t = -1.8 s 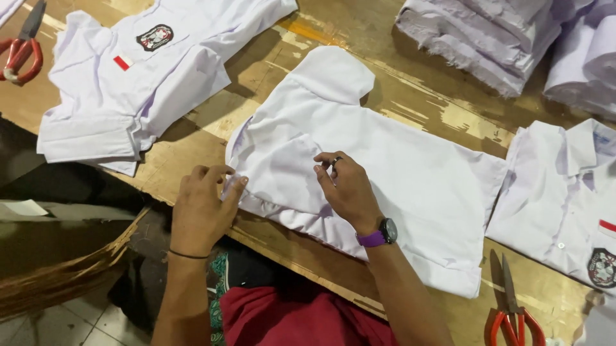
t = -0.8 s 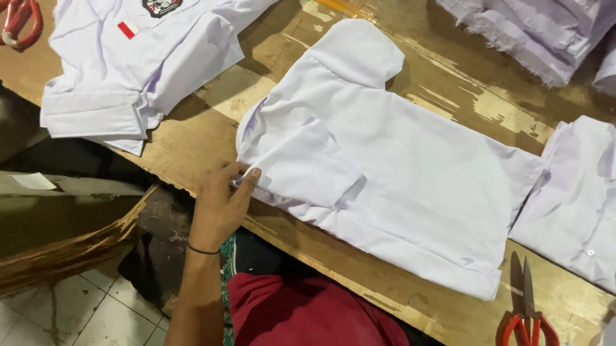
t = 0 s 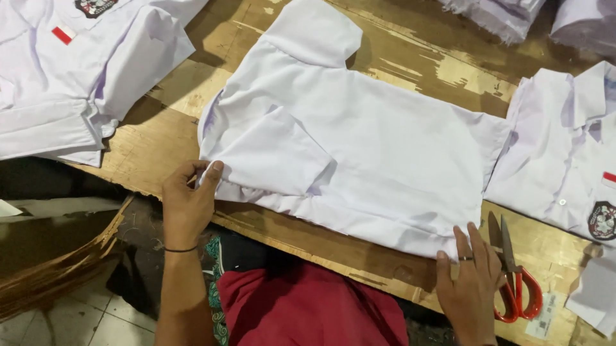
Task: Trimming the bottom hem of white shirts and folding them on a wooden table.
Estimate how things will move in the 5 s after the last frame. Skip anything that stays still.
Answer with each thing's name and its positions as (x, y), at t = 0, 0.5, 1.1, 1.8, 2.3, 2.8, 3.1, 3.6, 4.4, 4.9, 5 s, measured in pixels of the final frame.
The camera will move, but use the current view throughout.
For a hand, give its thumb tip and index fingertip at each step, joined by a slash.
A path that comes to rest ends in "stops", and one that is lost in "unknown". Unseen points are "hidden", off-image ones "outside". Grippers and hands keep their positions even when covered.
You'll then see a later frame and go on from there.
left hand: (218, 163)/(217, 170) (210, 162)/(208, 169) (254, 158)/(236, 143) (215, 135)/(193, 127) (224, 136)/(220, 131) (205, 105)/(213, 100) (201, 101)/(200, 93) (233, 169)/(216, 172) (219, 145)/(207, 165) (207, 146)/(200, 163) (209, 147)/(201, 158)
right hand: (439, 255)/(452, 231) (463, 254)/(464, 253) (446, 233)/(451, 222) (296, 151)/(296, 126) (241, 119)/(238, 88) (292, 139)/(295, 107) (326, 172)/(332, 144) (324, 152)/(332, 155) (391, 227)/(403, 226) (451, 251)/(450, 241) (451, 250)/(446, 238)

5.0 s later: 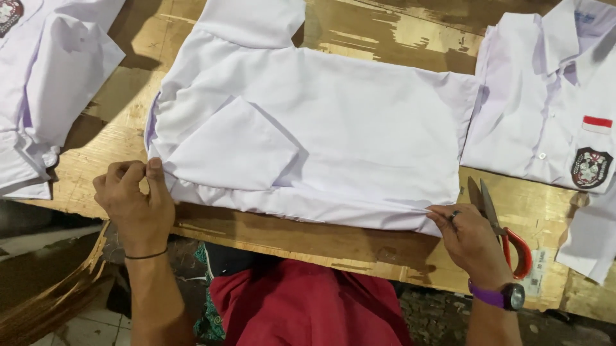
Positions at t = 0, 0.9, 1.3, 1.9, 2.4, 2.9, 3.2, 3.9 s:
left hand: (155, 160)/(152, 172) (204, 130)/(197, 114) (200, 113)/(194, 104) (167, 188)/(182, 196) (165, 180)/(174, 193) (141, 190)/(133, 189) (209, 165)/(176, 143) (326, 241)/(310, 196)
right hand: (433, 221)/(428, 210) (383, 213)/(390, 186) (384, 202)/(389, 195) (445, 224)/(456, 225) (450, 214)/(446, 229) (463, 215)/(477, 216) (445, 209)/(447, 206) (398, 226)/(409, 193)

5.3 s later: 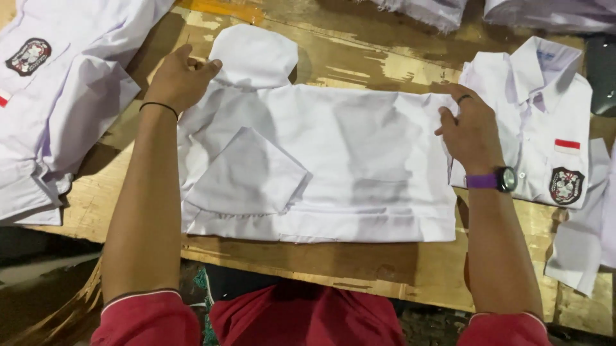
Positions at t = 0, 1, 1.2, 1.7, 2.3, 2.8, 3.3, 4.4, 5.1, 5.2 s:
white short-sleeved shirt: (318, 161) (310, 178) (311, 181) (318, 186) (313, 167) (316, 164) (317, 163) (310, 168) (312, 160) (311, 160)
left hand: (217, 62)/(188, 49) (191, 123)/(187, 124) (192, 159)/(189, 148) (168, 146)/(182, 113) (184, 100)/(168, 125) (212, 96)/(202, 99) (207, 74)/(194, 82) (195, 105)/(195, 110) (181, 72)/(179, 75) (182, 78)/(184, 80)
right hand: (444, 110)/(442, 93) (449, 157)/(452, 154) (451, 172)/(446, 166) (439, 182)/(429, 158) (451, 121)/(450, 115) (449, 99)/(453, 106) (452, 99)/(455, 99) (448, 151)/(437, 143) (450, 132)/(440, 124) (445, 137)/(436, 127)

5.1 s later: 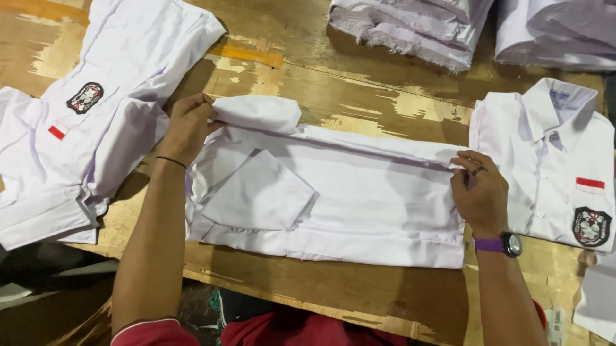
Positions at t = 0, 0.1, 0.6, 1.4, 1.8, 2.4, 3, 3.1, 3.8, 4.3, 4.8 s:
left hand: (211, 113)/(209, 117) (211, 119)/(213, 120) (218, 149)/(230, 141) (204, 149)/(225, 150) (223, 136)/(224, 129) (205, 137)/(203, 121) (208, 136)/(209, 131) (207, 131)/(211, 129) (193, 134)/(195, 134) (176, 135)/(186, 140) (155, 206)/(140, 196)
right hand: (464, 171)/(454, 162) (459, 175)/(450, 164) (459, 185)/(444, 175) (271, 164)/(274, 153) (281, 214)/(268, 201) (251, 146)/(246, 133) (216, 119)/(233, 115) (217, 117)/(232, 114) (286, 175)/(286, 160) (274, 218)/(277, 197) (255, 164)/(261, 161)

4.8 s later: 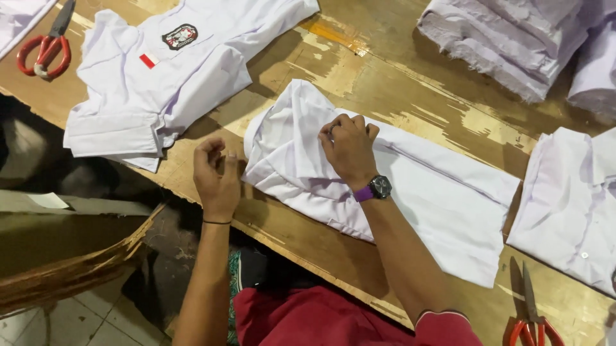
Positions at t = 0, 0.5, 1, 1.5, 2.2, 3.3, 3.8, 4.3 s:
white short-sleeved shirt: (380, 185) (377, 182) (374, 182) (373, 180) (389, 173) (411, 154) (405, 175) (414, 195)
left hand: (229, 149)/(218, 136) (235, 123)/(231, 116) (315, 69)/(292, 78) (305, 75)/(289, 83) (325, 209)/(311, 177) (355, 66)/(351, 47) (404, 158)/(410, 142) (378, 294)/(392, 280)
right hand: (321, 138)/(326, 137) (490, 184)/(489, 174) (495, 197)/(501, 181) (514, 203)/(511, 200) (559, 174)/(554, 180) (503, 271)/(502, 265) (452, 295)/(460, 291) (474, 312)/(472, 301)

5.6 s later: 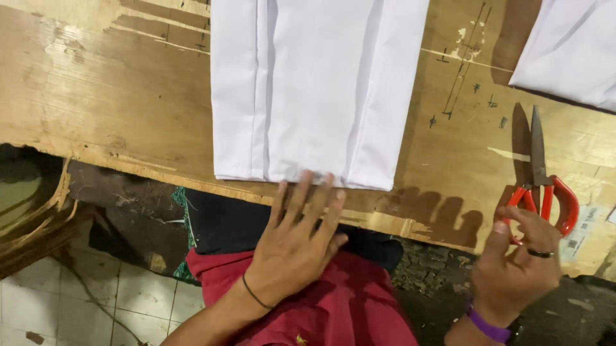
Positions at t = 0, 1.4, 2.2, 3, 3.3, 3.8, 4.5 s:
white short-sleeved shirt: (318, 48) (317, 63) (320, 64) (330, 67) (330, 67) (335, 63) (321, 66)
red-handled scissors: (539, 180) (452, 225) (446, 218) (484, 237) (539, 248) (534, 249) (497, 206)
left hand: (358, 252)/(358, 211) (386, 171)/(390, 171) (389, 167)/(390, 170) (399, 202)/(400, 214) (453, 263)/(469, 257) (377, 155)/(395, 145) (272, 170)/(283, 150)
right hand: (508, 217)/(509, 210) (461, 262)/(468, 210) (459, 259)/(459, 199) (485, 262)/(492, 216) (507, 275)/(544, 230) (503, 271)/(545, 230) (493, 236)/(525, 206)

